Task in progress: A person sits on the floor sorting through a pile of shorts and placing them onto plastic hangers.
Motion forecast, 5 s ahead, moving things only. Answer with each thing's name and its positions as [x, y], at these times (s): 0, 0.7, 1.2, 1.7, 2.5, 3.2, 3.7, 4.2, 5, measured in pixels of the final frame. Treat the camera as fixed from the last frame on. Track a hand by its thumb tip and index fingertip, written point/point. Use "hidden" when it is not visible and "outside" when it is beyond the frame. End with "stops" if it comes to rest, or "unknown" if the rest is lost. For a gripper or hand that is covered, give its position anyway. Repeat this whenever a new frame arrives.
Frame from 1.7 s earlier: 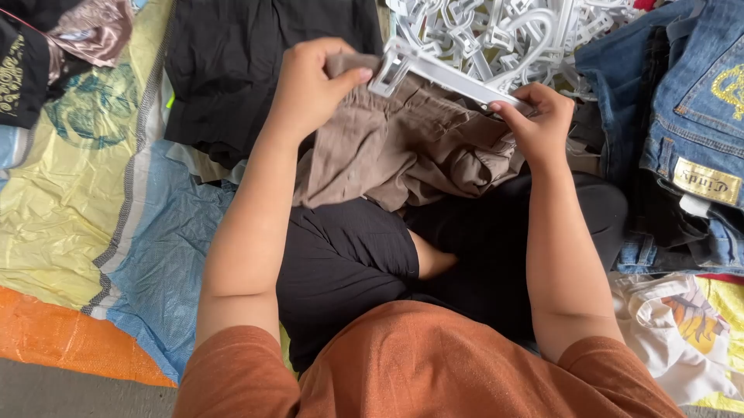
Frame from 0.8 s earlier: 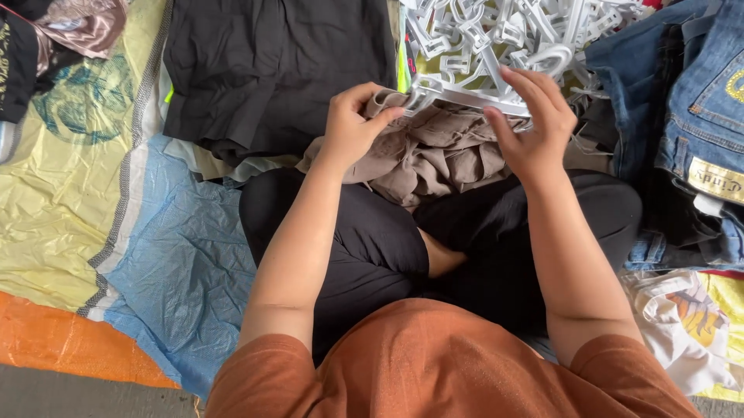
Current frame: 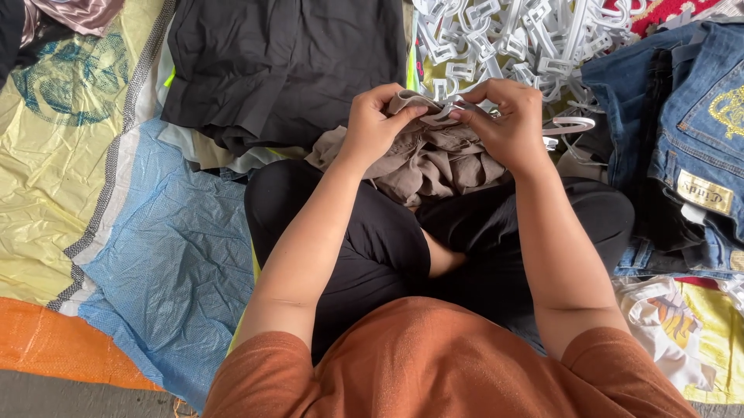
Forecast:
brown cargo shorts: [418, 153] [416, 157] [418, 151] [435, 142] [427, 133] [432, 135] [431, 133] [430, 134] [422, 134]
white plastic clip hanger: [500, 116] [496, 117] [492, 106] [476, 85] [451, 70] [450, 72] [453, 68] [447, 76] [430, 77]
left hand: [427, 108]/[415, 115] [427, 112]/[418, 115] [429, 105]/[432, 90] [399, 79]/[399, 80] [380, 74]/[369, 64] [379, 94]/[369, 89] [379, 91]/[369, 76] [371, 82]/[354, 53] [424, 101]/[423, 103]
right hand: [450, 112]/[467, 107] [448, 113]/[467, 105] [443, 102]/[452, 82] [587, 76]/[586, 69] [512, 118]/[536, 109] [518, 113]/[532, 110] [519, 109]/[536, 109] [505, 118]/[517, 116] [486, 125]/[510, 122]

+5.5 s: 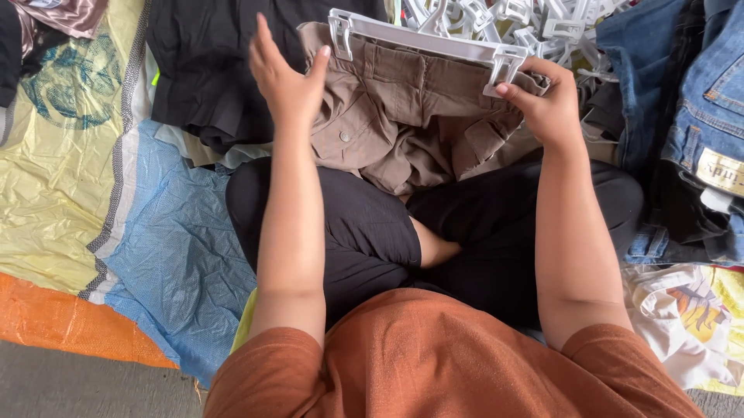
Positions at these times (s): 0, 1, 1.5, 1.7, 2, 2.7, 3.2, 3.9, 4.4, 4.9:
brown cargo shorts: [413, 110] outside [262, 146] [274, 73] [286, 39] [272, 19] [296, 9] [286, 45] [288, 38] [288, 38]
white plastic clip hanger: [428, 42] [327, 54] [254, 63] outside outside stops
right hand: [495, 84]/[506, 82] outside [368, 120]/[389, 112] outside outside [344, 104]/[330, 67] [362, 72]/[357, 35] [336, 153]/[331, 131] [347, 175]/[338, 162] [344, 168]/[336, 160]

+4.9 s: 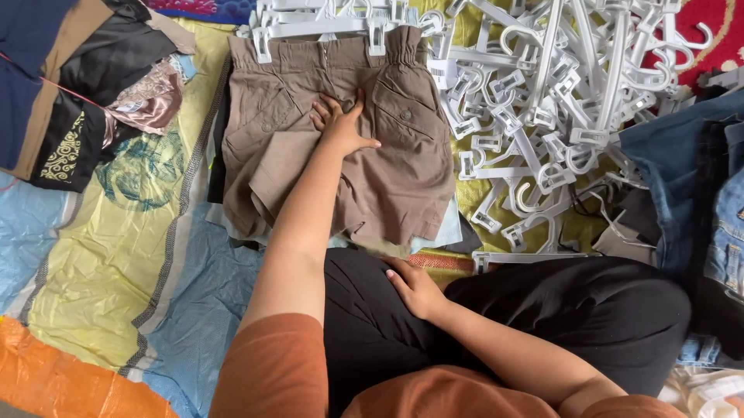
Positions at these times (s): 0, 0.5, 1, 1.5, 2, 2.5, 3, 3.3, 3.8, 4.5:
dark denim shorts with gold embroidery: [728, 209] [728, 209] [728, 209] [728, 209] [728, 209] [728, 209] [728, 209] [728, 209] outside outside
left hand: [379, 147]/[360, 94] [378, 175]/[358, 120] [364, 235]/[357, 182] [430, 277]/[438, 270] [446, 292]/[454, 277] [438, 286]/[441, 262] [421, 319]/[399, 315] [423, 318]/[415, 305] [657, 278]/[730, 263] [695, 250]/outside
right hand: [389, 270]/[380, 259] [396, 271]/[389, 264] [423, 272]/[432, 273] [438, 276]/[440, 271] [426, 283]/[434, 267] [450, 258]/[459, 249] [452, 320]/[457, 317] [514, 326]/[510, 309] outside outside

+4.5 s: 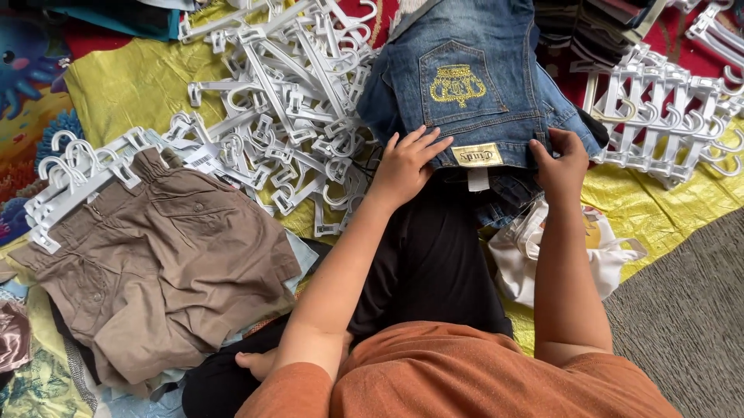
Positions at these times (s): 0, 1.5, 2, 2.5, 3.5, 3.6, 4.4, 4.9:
dark denim shorts with gold embroidery: [471, 93] [193, 226] [289, 249] [303, 253] stops
light blue denim shorts: [570, 122] [570, 122] [570, 122] [570, 122] [570, 122] [570, 122] [539, 111] [518, 122]
left hand: [423, 163]/[450, 139] outside [159, 318]/[169, 340] [189, 311]/[193, 304] [216, 310]/[209, 312] [215, 312]/[206, 305] stops

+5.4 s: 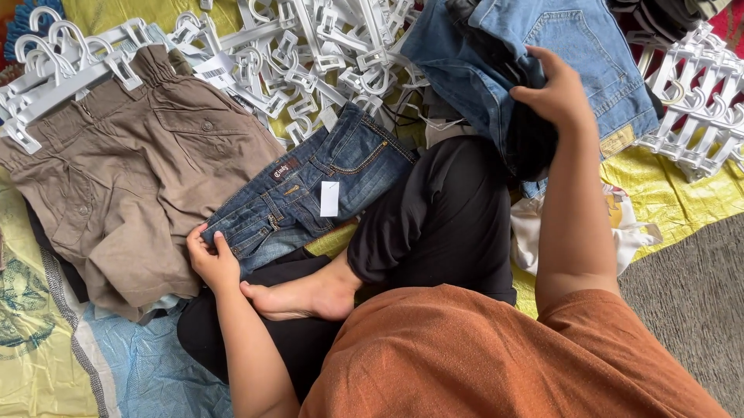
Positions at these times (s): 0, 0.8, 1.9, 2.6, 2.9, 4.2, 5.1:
light blue denim shorts: [581, 70] [639, 65] [611, 64] [622, 79] [608, 72] hidden hidden
black shorts with barcode tag: [511, 81] [583, 70] [523, 85] [526, 74] [543, 28] [729, 5] [560, 20]
medium blue denim shorts: [453, 70] [453, 70] [453, 70] [453, 70] [453, 70] [626, 45] [492, 62]
left hand: [216, 235]/[205, 226] [214, 236]/[203, 226] [496, 104]/[479, 75] [491, 107]/[484, 81] [513, 113]/[514, 76] [591, 117]/[613, 98] [253, 243]/[260, 234]
right hand: [514, 95]/[527, 49] [596, 48]/[603, 50] [608, 89]/[608, 92] [563, 70]/[580, 63] [500, 121]/[547, 90] [608, 111]/[620, 104] unknown

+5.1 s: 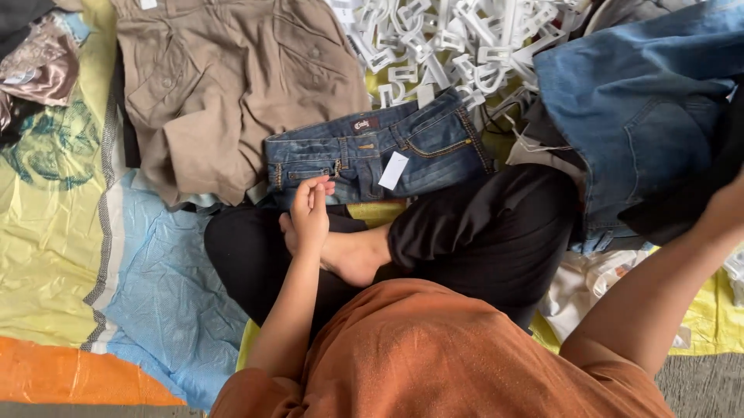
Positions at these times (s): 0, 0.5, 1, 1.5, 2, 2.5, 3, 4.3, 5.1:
dark denim shorts with gold embroidery: [378, 153] [378, 153] [378, 153] [378, 153] [371, 156] [371, 157] [371, 160] [367, 178] [378, 172]
light blue denim shorts: hidden [679, 151] [668, 122] [668, 135] stops
black shorts with barcode tag: [730, 112] [560, 95] [563, 160] stops
medium blue denim shorts: [621, 111] [543, 91] stops
left hand: [319, 185]/[327, 180] [278, 181]/[285, 173] [301, 193]/[308, 186] [311, 185]/[312, 174] [283, 161]/[264, 152] [291, 163]/[252, 151] [299, 164]/[274, 149] [427, 224]/[430, 227] [392, 194]/[388, 200]

